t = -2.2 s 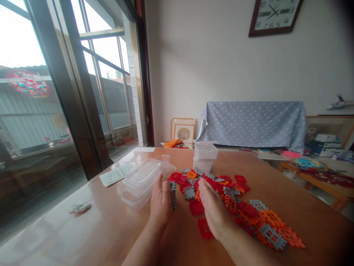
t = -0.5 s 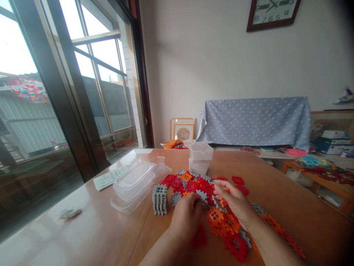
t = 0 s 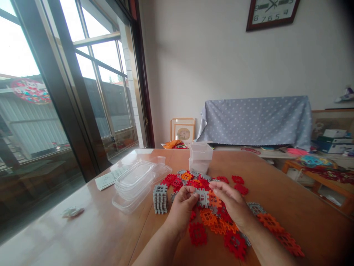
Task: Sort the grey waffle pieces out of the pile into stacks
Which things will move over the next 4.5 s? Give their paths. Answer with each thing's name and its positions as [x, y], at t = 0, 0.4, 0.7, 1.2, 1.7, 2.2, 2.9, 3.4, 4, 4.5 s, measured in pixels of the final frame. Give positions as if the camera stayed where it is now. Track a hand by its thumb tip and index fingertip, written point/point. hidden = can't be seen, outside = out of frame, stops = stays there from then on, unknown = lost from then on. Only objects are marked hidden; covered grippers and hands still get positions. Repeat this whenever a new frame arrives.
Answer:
grey waffle piece: [202, 198] [202, 192] [207, 188] [207, 198] [197, 195] [159, 186] [159, 190] stops
left hand: [200, 193]/[195, 192] [198, 197]/[198, 198] [202, 210]/[205, 192] [205, 209]/[204, 190] [193, 205]/[189, 189] [154, 193]/[153, 183] [157, 196]/[155, 186] [169, 196]/[159, 179] stops
right hand: [214, 188]/[210, 184] [212, 188]/[209, 200] [213, 189]/[214, 198] [214, 192]/[219, 201] [217, 185]/[209, 191] [216, 186]/[209, 191] [218, 184]/[212, 188] [221, 183]/[214, 187] [224, 181]/[216, 186] [226, 180]/[219, 185]

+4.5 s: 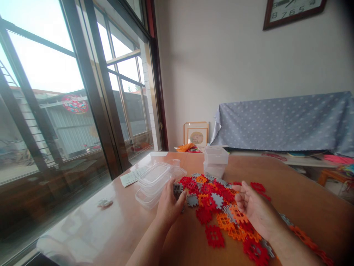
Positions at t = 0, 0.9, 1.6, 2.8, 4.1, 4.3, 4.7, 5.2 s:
grey waffle piece: hidden hidden [217, 198] [219, 199] [199, 189] [187, 185] [177, 184] [175, 187]
left hand: [184, 193]/[177, 180] [190, 196]/[190, 182] [226, 216]/[225, 198] [217, 196]/[214, 194] [158, 168]/[168, 171] [156, 169]/[169, 171] stops
right hand: [243, 184]/[236, 188] [241, 190]/[237, 187] [238, 204]/[231, 186] [232, 189]/[228, 183] [203, 195]/[203, 184] [189, 190]/[190, 181] [177, 188]/[179, 180] [179, 186]/[181, 181]

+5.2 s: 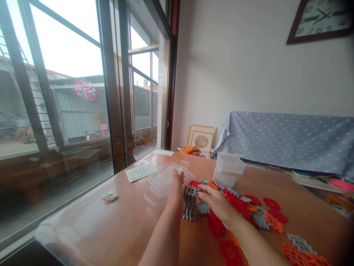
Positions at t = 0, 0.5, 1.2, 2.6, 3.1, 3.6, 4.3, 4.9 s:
left hand: [174, 170]/[185, 171] [177, 170]/[184, 169] [180, 169]/[186, 172] [252, 253]/[248, 229] [252, 255]/[249, 235] [248, 246]/[241, 231] [246, 248]/[236, 233] [246, 247]/[235, 232]
right hand: [199, 191]/[196, 185] [206, 183]/[199, 178] [203, 178]/[191, 175] [229, 191]/[230, 189] [238, 192]/[233, 192] [233, 191]/[227, 191] [198, 181]/[200, 176] [204, 186]/[204, 184]

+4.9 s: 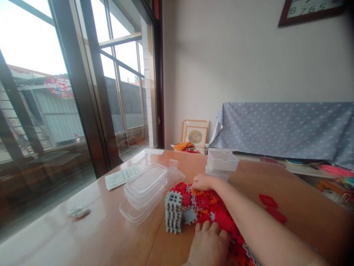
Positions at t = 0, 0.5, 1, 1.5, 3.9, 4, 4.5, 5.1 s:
grey waffle piece: hidden hidden hidden hidden hidden [256, 217] [252, 224] [233, 217]
grey waffle piece: hidden hidden [194, 194] [202, 199] stops
left hand: [240, 265]/[226, 244] [241, 264]/[227, 245] outside/[228, 245] [237, 264]/[230, 249] [236, 254]/[235, 233] [237, 255]/[235, 234] [247, 253]/[247, 230] [248, 235]/[236, 229]
right hand: [193, 188]/[193, 185] [190, 193]/[192, 190] [194, 193]/[195, 191] [210, 197]/[207, 194] unknown

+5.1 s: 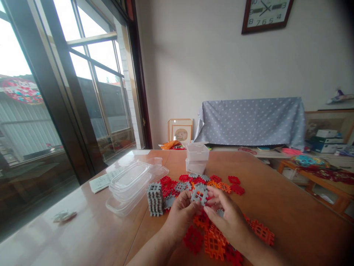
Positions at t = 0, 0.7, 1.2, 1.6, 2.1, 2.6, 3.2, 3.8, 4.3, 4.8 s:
grey waffle piece: [200, 194] [200, 194] [167, 186] [154, 184] [153, 187] stops
left hand: [202, 201]/[199, 201] [183, 190]/[182, 187] [124, 173]/[142, 170] [123, 173]/[145, 169] [124, 174]/[146, 170] [145, 178]/[153, 171] [205, 242]/[200, 203] [194, 225]/[197, 208] [198, 221]/[200, 213] [196, 223]/[197, 227]
right hand: [208, 207]/[208, 188] [206, 203]/[206, 189] [170, 193]/[171, 181] [157, 190]/[158, 180] [159, 191]/[160, 182] [201, 180]/[200, 177] [205, 189]/[208, 178] [207, 201]/[204, 187] [211, 181]/[211, 173] [200, 186]/[196, 176]

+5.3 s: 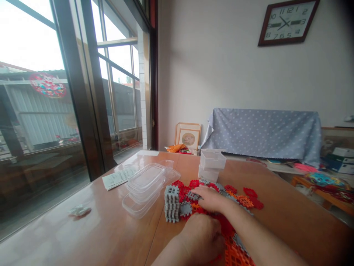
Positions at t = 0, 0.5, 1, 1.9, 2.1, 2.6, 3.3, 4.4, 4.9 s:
grey waffle piece: [194, 195] [206, 197] [220, 211] [214, 198] [214, 199] [215, 202] [210, 201] [174, 191] [174, 192]
left hand: [220, 239]/[219, 244] [218, 228]/[216, 232] [215, 207]/[213, 200] [214, 206]/[206, 204] [214, 204]/[206, 203] [216, 205]/[208, 197] [209, 212]/[202, 194] [176, 196]/[170, 186] [174, 197]/[170, 186]
right hand: [203, 203]/[191, 192] [210, 200]/[209, 203] [223, 215]/[219, 214] [219, 209]/[218, 193] [222, 207]/[218, 194] [222, 211]/[217, 195] [223, 214]/[216, 193] [224, 208]/[218, 197] [225, 207]/[218, 196]

